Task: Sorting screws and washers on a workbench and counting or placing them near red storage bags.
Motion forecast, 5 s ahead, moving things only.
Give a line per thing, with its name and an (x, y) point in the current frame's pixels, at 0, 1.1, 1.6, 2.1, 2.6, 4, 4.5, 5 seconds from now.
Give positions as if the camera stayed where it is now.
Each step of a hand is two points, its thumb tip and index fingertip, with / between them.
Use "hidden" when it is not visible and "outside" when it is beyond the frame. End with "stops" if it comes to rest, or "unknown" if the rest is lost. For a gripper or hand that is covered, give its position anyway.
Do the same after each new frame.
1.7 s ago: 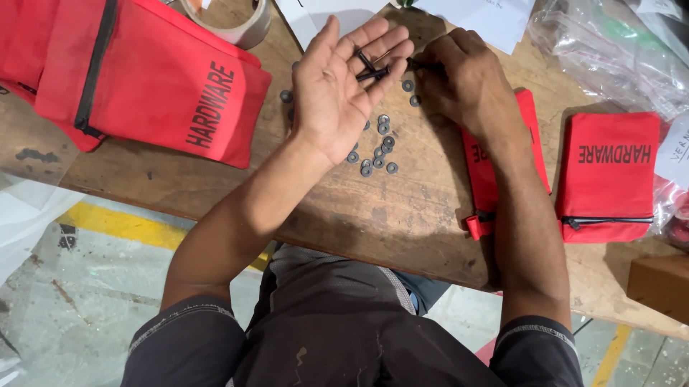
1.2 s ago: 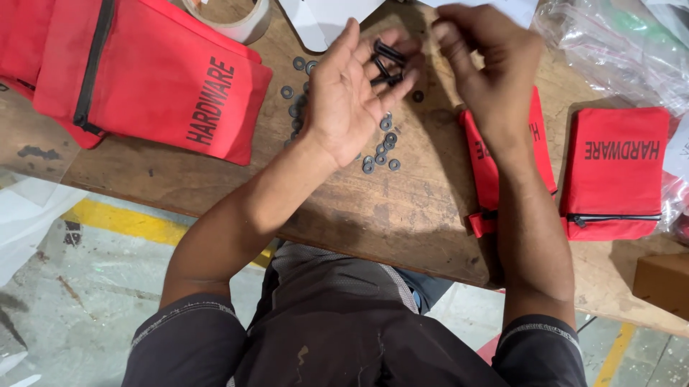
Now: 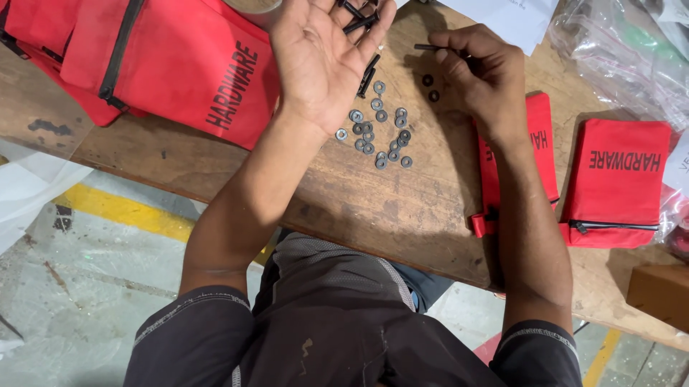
small bunch of black screws: (436, 48) hidden hidden (459, 46) (501, 82) (506, 70) hidden hidden
right hand: (440, 57)/(437, 38) (460, 64)/(459, 41) (378, 81)/(368, 68) (448, 59)/(442, 55) (519, 68)/(504, 84) (606, 53)/(507, 25) (435, 46)/(425, 57) (392, 70)/(392, 67)

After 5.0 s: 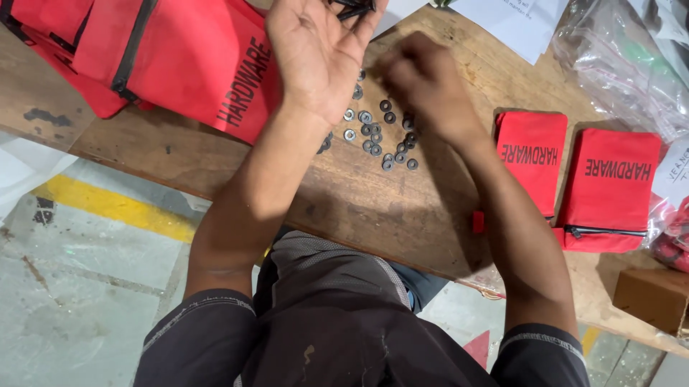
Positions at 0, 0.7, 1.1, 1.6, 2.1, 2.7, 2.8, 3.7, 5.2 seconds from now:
bunch of black screws: (353, 8) (444, 100) (449, 105) (449, 118) (448, 122) (447, 123) (446, 122) (431, 128) (436, 133)
small bunch of black screws: hidden (520, 109) (520, 112) (513, 110) (512, 111) (505, 111) (509, 109) hidden hidden
left hand: outside (439, 96)/(464, 68) (440, 89)/(469, 74) (438, 85)/(470, 91) (437, 87)/(466, 99) (435, 85)/(465, 98) (435, 85)/(466, 97) (428, 91)/(454, 111) (432, 95)/(467, 113)
right hand: (391, 67)/(391, 64) (596, 95)/(526, 61) (603, 107)/(527, 59) (597, 106)/(522, 58) (597, 104)/(515, 57) (591, 105)/(510, 55) (588, 106)/(514, 60) outside outside

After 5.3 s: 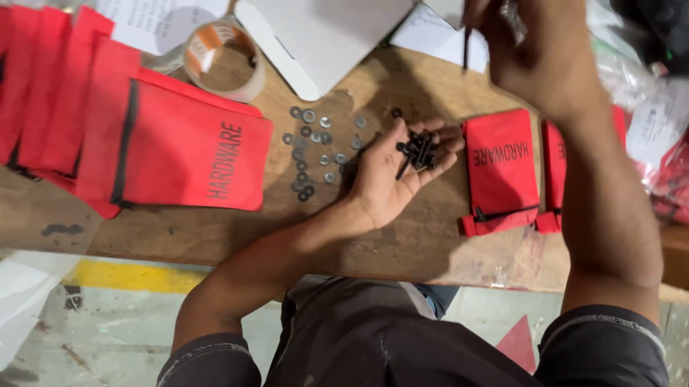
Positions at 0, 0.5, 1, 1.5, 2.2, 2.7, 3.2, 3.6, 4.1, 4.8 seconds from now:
bunch of black screws: (417, 152) (433, 161) (480, 199) (541, 242) (548, 236) (589, 270) (553, 265) (568, 268) (548, 245) hidden
red HARDWARE zipper pouch: (501, 169) (501, 169) (501, 169) (497, 158) (498, 182) (507, 187) (526, 189) (534, 197) (524, 189) (504, 181)
left hand: (400, 119)/(441, 124) (423, 142)/(442, 144) (538, 181)/(556, 170) (505, 205)/(510, 196) (525, 201)/(537, 187) (521, 185)/(536, 176) (537, 209)/(560, 203) (559, 197)/(568, 192) (537, 217)/(548, 210) (523, 209)/(533, 199)
right hand: (499, 27)/(480, 23) (518, 147)/(498, 130) (503, 191)/(490, 173) (569, 244)/(570, 225) (575, 243)/(583, 227) (621, 274)/(618, 253) (588, 263)/(559, 235) (605, 267)/(571, 235) (582, 244)/(552, 226) (601, 201)/(499, 174)

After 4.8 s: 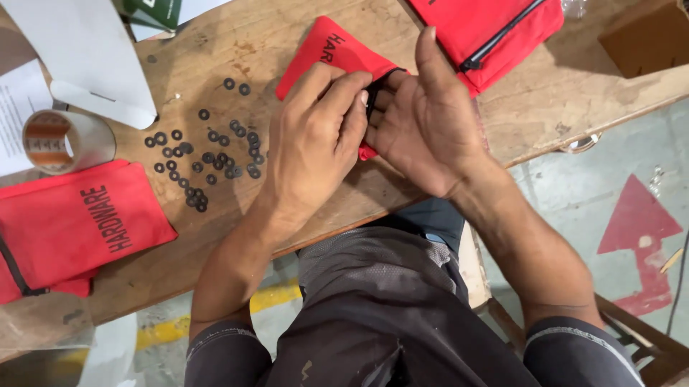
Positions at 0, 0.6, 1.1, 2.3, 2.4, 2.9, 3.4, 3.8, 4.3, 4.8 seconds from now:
red HARDWARE zipper pouch: (339, 70) (341, 101) (346, 113) (330, 130) (320, 132) (358, 180) (322, 112) (160, 182) (88, 227) (88, 227)
left hand: (363, 93)/(364, 73) (315, 102)/(315, 83) (352, 170)/(358, 157) (321, 207)/(326, 197) (322, 204)/(321, 196) (320, 199)/(294, 180) (297, 215)/(292, 186) (175, 231)/(201, 243) (131, 252)/(94, 263) (160, 226)/(68, 309)
right hand: (439, 14)/(339, 63) (388, 137)/(363, 101) (412, 156)/(381, 123) (407, 131)/(411, 126) (410, 128)/(411, 104) (385, 182)/(380, 155) (340, 175)/(331, 166) (275, 257)/(256, 241) (287, 217)/(276, 209) (281, 206)/(270, 197)

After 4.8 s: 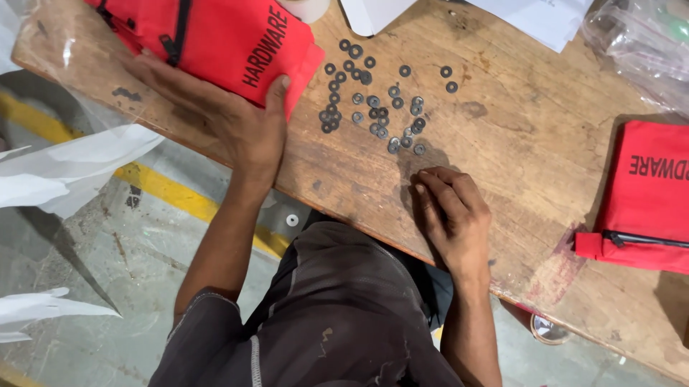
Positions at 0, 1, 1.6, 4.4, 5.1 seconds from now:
left hand: (282, 91)/(159, 77) outside (537, 202)/(543, 183) (513, 204)/(516, 199) (514, 201)/(521, 194)
right hand: (420, 189)/(422, 175) (455, 169)/(459, 158) (455, 171)/(462, 165) outside outside

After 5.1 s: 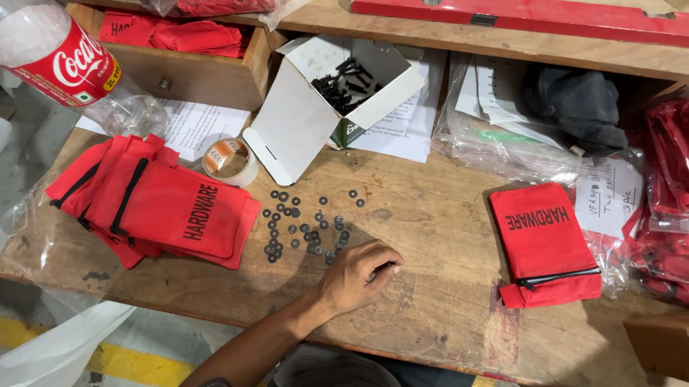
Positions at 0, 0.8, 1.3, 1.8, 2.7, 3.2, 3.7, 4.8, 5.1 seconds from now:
handful of dark metal washers: hidden hidden hidden hidden hidden hidden (534, 244) (361, 229) (363, 224)
left hand: (396, 270)/(399, 263) (397, 268)/(399, 263) (398, 270)/(400, 264) (394, 272)/(396, 266) (387, 306)/(387, 299) (387, 307)/(389, 298) (414, 321)/(418, 310) (376, 316)/(380, 297) (378, 314)/(380, 299)

